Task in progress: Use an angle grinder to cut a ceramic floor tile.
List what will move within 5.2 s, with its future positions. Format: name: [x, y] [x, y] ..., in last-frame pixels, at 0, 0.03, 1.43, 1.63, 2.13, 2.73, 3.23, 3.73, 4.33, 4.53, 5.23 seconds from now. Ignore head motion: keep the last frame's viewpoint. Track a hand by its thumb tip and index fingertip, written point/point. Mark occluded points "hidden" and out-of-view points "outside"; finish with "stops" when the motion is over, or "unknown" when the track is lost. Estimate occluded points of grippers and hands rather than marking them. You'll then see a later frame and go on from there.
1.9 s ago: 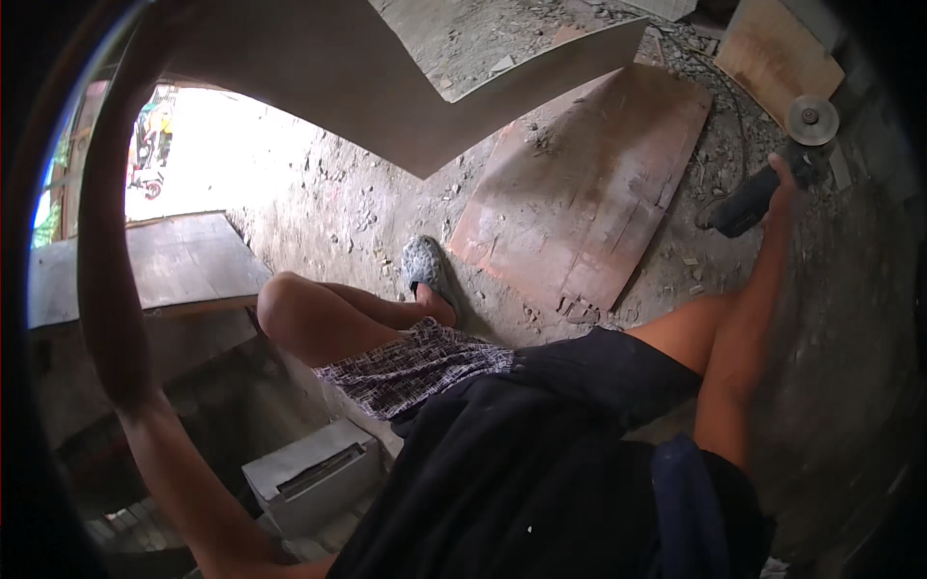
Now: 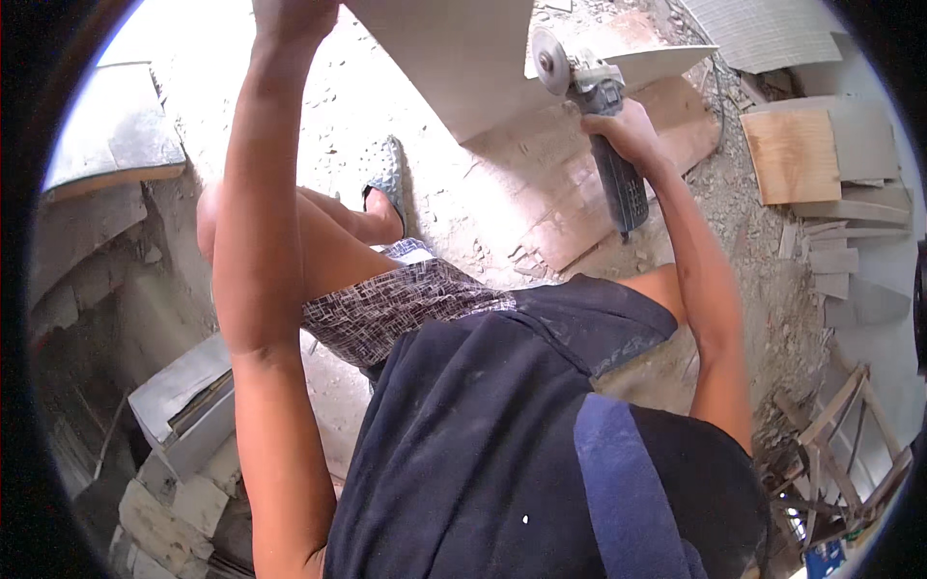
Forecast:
L-shaped ceramic tile: [475, 61] [477, 62] [480, 68] [474, 64] [471, 62] [493, 60] [494, 62] [489, 61] [491, 58] [494, 56] [476, 51]
angle grinder: [605, 133] [604, 134] [597, 140] [595, 140] [598, 141] [588, 133] [599, 138] [592, 143] [586, 136] [583, 133] [626, 143]
right hand: [584, 127]/[595, 130] [583, 125]/[594, 129] [575, 124]/[585, 125] [574, 123]/[585, 125] [576, 123]/[587, 127] [563, 112]/[577, 116] [572, 118]/[584, 120] [568, 126]/[582, 129] [563, 114]/[575, 118] [563, 113]/[575, 117] [606, 119]/[615, 130]

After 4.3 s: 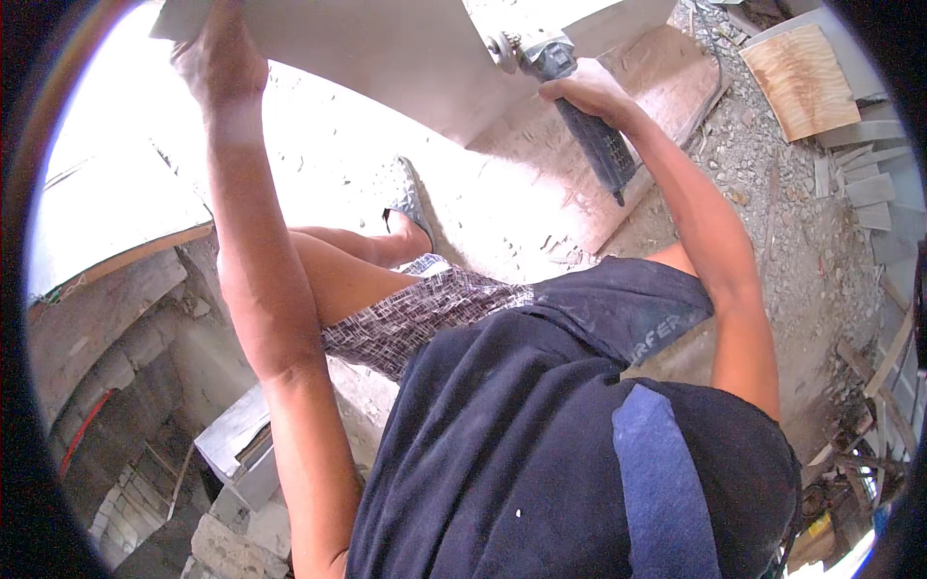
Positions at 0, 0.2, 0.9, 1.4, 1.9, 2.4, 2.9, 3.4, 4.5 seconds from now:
L-shaped ceramic tile: [427, 64] [426, 61] [425, 59] [408, 53] [383, 48] [377, 46] [380, 44] [383, 42] [396, 52]
angle grinder: [577, 109] [573, 106] [616, 105] [588, 111] [593, 61] outside outside outside [592, 70]
right hand: [546, 93]/[561, 94] [545, 92]/[560, 93] [587, 85]/[602, 94] [564, 106]/[576, 104] [557, 55]/[568, 53] outside outside outside [558, 67]/[580, 35]

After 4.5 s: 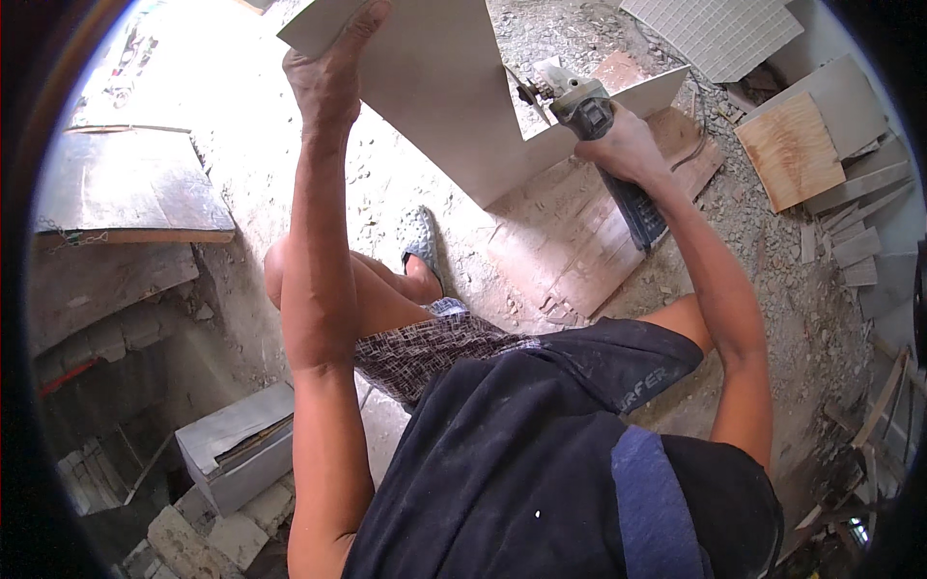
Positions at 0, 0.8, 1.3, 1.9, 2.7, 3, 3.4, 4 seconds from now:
angle grinder: [605, 152] [604, 142] [607, 149] [598, 136] [599, 68] [604, 18] [626, 41] [621, 38]
left hand: [374, 13]/outside [369, 12]/outside [370, 12]/outside [377, 10]/outside [380, 13]/[369, 5] [377, 14]/[367, 9] [384, 13]/[379, 5] [389, 14]/[379, 8]
right hand: [579, 148]/[599, 120] [578, 137]/[599, 109] [577, 141]/[593, 118] [569, 127]/[582, 121] [566, 59]/[576, 61] [560, 1]/[568, 11] [589, 30]/[597, 11] [587, 34]/[594, 7]

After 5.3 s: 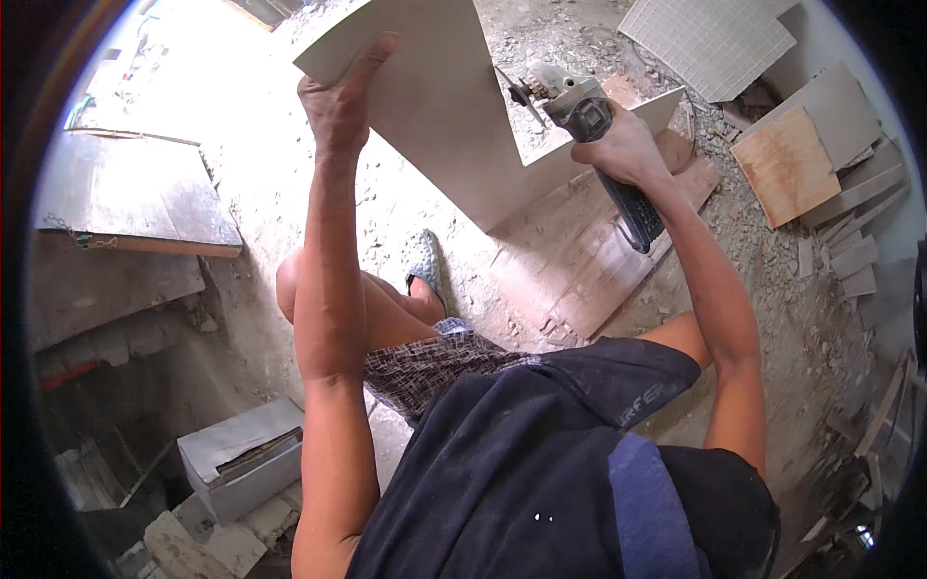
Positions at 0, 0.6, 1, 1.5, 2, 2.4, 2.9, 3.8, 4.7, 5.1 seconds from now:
L-shaped ceramic tile: [463, 142] [468, 143] [475, 142] [478, 151] [486, 149] [485, 146] [486, 151] [486, 152] [487, 147] [477, 149]
angle grinder: [604, 153] [599, 195] [653, 212] [674, 249] [638, 258] [608, 230] [588, 210] [586, 207] [600, 204] [648, 231]
left hand: [391, 46]/[375, 35] [386, 43]/[374, 30] [378, 38]/[368, 26] [374, 39]/[357, 23] [356, 101]/[342, 78] [372, 100]/[375, 77] [400, 64]/[380, 42] [401, 48]/[377, 34] [396, 58]/[380, 40] [355, 84]/[368, 56]
right hand: [576, 149]/[594, 119] [577, 188]/[596, 156] [635, 199]/[644, 190] [709, 231]/[674, 231] [666, 238]/[633, 237] [618, 196]/[600, 220] [580, 172]/[588, 202] [569, 169]/[579, 199] [601, 167]/[592, 193] [674, 210]/[643, 213]

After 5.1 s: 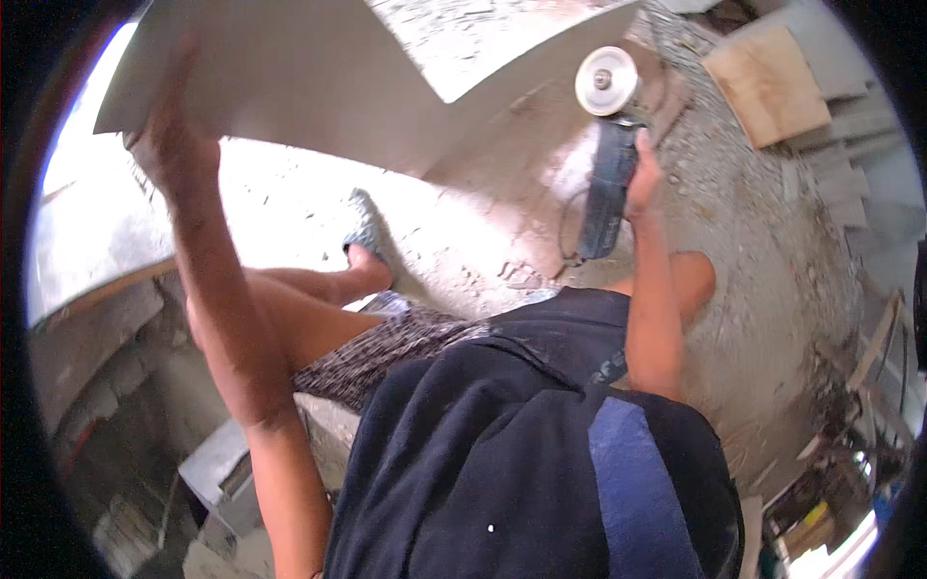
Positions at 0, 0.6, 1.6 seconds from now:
angle grinder: [613, 159] [623, 170] [678, 199]
left hand: [206, 75]/[201, 43] [187, 59]/[168, 44] [183, 77]/[175, 50]
right hand: [644, 134]/[605, 139] [655, 156]/[626, 149] [687, 191]/[673, 187]

